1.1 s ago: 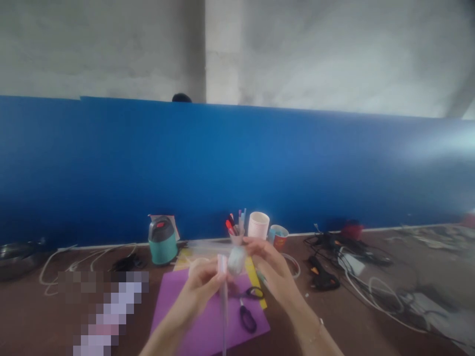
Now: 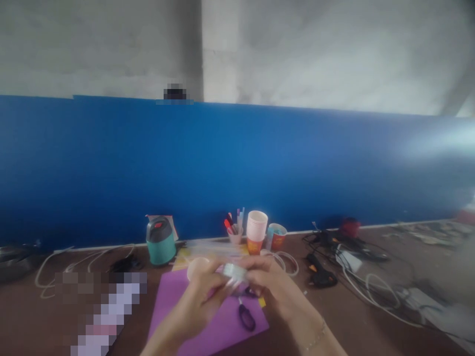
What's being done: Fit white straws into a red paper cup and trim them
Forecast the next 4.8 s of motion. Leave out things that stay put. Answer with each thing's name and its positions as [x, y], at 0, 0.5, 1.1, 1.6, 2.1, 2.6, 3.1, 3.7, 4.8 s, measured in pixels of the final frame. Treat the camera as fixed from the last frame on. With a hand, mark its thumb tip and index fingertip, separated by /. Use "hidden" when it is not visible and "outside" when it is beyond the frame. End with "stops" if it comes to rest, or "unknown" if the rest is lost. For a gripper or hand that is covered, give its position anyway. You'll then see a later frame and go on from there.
bundle of white straws: [225, 293] [225, 294] [218, 301] [226, 300] [225, 299] [226, 301] [225, 296] [224, 298] [223, 294]
left hand: [235, 284]/[239, 297] [234, 286]/[244, 290] [233, 281]/[241, 294] [230, 276]/[240, 284] [233, 278]/[243, 285] [231, 277]/[242, 284] [222, 269]/[228, 281] [224, 273]/[229, 286] [222, 267]/[227, 277]
right hand: [244, 277]/[237, 272] [243, 275]/[238, 270] [238, 272]/[233, 264] [243, 273]/[230, 263] [244, 270]/[230, 265] [243, 270]/[229, 263] [239, 272]/[227, 257] [242, 274]/[239, 263] [239, 268]/[235, 259]

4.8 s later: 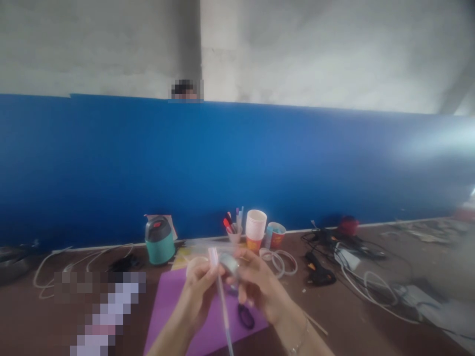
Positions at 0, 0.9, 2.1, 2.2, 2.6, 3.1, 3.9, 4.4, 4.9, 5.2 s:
left hand: [221, 266]/[225, 276] [219, 267]/[224, 276] [220, 272]/[222, 283] [218, 270]/[222, 281] [216, 267]/[219, 276] [226, 278]/[229, 288] [221, 275]/[224, 284] [213, 264]/[218, 267] [223, 275]/[228, 285] [219, 271]/[224, 283]
right hand: [237, 267]/[234, 258] [237, 271]/[231, 262] [235, 270]/[230, 265] [236, 272]/[229, 264] [236, 277]/[225, 260] [235, 270]/[234, 263] [238, 278]/[232, 262] [235, 274]/[229, 264] stops

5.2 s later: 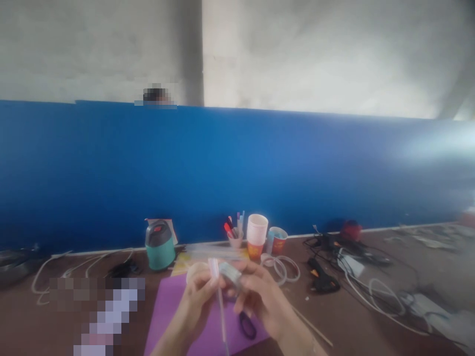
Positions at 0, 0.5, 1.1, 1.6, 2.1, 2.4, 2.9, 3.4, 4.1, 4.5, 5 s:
bundle of white straws: [220, 301] [223, 306] [220, 307] [223, 306] [226, 309] [221, 306] [224, 306] [213, 302] [207, 297] [208, 295] [216, 294]
left hand: [220, 278]/[225, 290] [224, 285]/[229, 295] [222, 286]/[227, 296] [224, 285]/[229, 294] [227, 286]/[234, 299] [223, 285]/[228, 295] [227, 285]/[233, 297] [221, 280]/[222, 293] [215, 270]/[213, 279] [216, 268]/[214, 277] [226, 272]/[228, 278]
right hand: [239, 280]/[231, 272] [240, 280]/[239, 278] [238, 280]/[237, 278] [236, 281]/[238, 278] [241, 284]/[241, 280] [239, 280]/[238, 276] [240, 284]/[240, 279] [238, 289]/[235, 284] [250, 261]/[240, 262] [234, 289]/[227, 260] [243, 265]/[238, 266]

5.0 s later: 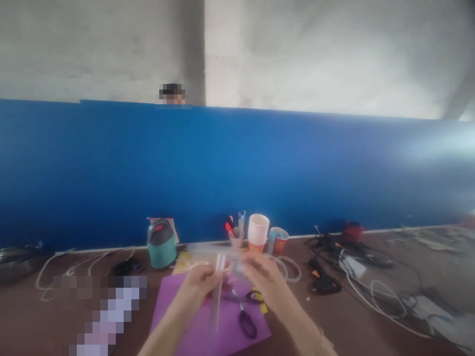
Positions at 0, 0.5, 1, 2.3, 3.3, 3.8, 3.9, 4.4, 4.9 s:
bundle of white straws: [217, 293] [221, 303] [224, 306] [227, 325] [219, 291] [219, 286] [220, 287] stops
roll of clear tape: [234, 267] [240, 272] [240, 273] [233, 280] [235, 279] [242, 279] [244, 279] [242, 276] [240, 277]
left hand: [227, 271]/[229, 277] [234, 276]/[232, 302] [237, 286]/[237, 303] [243, 304]/[240, 328] [228, 274]/[234, 265] [227, 269]/[229, 280] [228, 271]/[229, 279] [232, 270]/[234, 271] [232, 269]/[231, 286]
right hand: [244, 265]/[239, 265] [243, 274]/[238, 256] [238, 278]/[235, 263] [231, 281]/[230, 266] [236, 290]/[237, 278] [242, 279]/[237, 268] stops

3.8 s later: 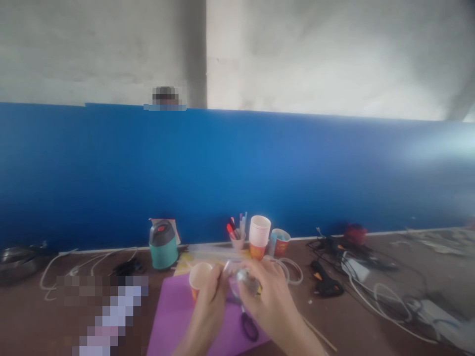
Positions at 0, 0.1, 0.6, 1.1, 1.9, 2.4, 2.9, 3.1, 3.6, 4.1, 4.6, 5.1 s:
bundle of white straws: [221, 287] [222, 288] [225, 290] [225, 290] [229, 301] [234, 303] [236, 303] [232, 301] [238, 330] [226, 326] [219, 293] [218, 281]
roll of clear tape: [244, 280] [246, 281] [244, 278] [242, 279] hidden hidden hidden hidden [242, 288] [236, 281] [233, 283] [241, 282]
left hand: [229, 270]/[231, 282] [230, 272]/[231, 281] [235, 271]/[237, 272] [234, 270]/[233, 287] [241, 274]/[239, 281] [243, 275]/[245, 292] [246, 279]/[248, 292] [241, 279]/[243, 284] [256, 322]/[257, 333] [247, 300]/[247, 319] [235, 282]/[242, 272] [230, 263]/[231, 278]
right hand: [244, 281]/[239, 269] [246, 280]/[238, 270] [246, 282]/[237, 267] [246, 280]/[238, 270] [238, 272]/[234, 278] [238, 270]/[236, 281] [239, 267]/[235, 278] [243, 271]/[233, 261] [246, 276]/[234, 268] [237, 287]/[233, 259] [243, 299]/[233, 270] [245, 283]/[239, 268]

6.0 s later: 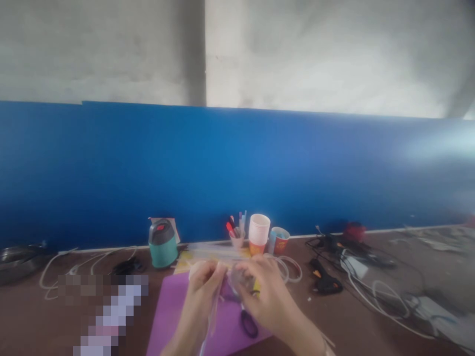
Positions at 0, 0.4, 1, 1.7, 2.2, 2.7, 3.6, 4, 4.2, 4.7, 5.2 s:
bundle of white straws: [213, 307] [223, 304] [230, 320] [222, 314] [217, 303] [216, 306] [225, 305] [224, 305] [225, 307] [211, 316] [212, 339]
roll of clear tape: [239, 280] [237, 269] [234, 278] [231, 281] [241, 279] [239, 279] [239, 280] [236, 288] [239, 290] [240, 313] outside
black-handled scissors: [246, 311] [246, 311] [246, 311] [246, 311] [246, 311] [246, 311] [246, 311] [247, 313] [250, 308] [264, 286] [261, 319]
left hand: [226, 264]/[226, 279] [235, 273]/[235, 282] [242, 302]/[228, 284] [235, 278]/[234, 282] [235, 269]/[239, 274] [225, 265]/[228, 280] [232, 272]/[231, 271] [232, 275]/[225, 274] [232, 275]/[229, 276] [233, 288]/[231, 290] [241, 330]/[241, 319]
right hand: [242, 284]/[236, 273] [242, 279]/[237, 262] [241, 270]/[232, 262] [235, 294]/[229, 265] [243, 281]/[237, 269] [240, 278]/[234, 269] [238, 274]/[230, 262] [258, 320]/[248, 305] [259, 306]/[250, 300] [292, 296]/[274, 289] [287, 322]/[260, 319]

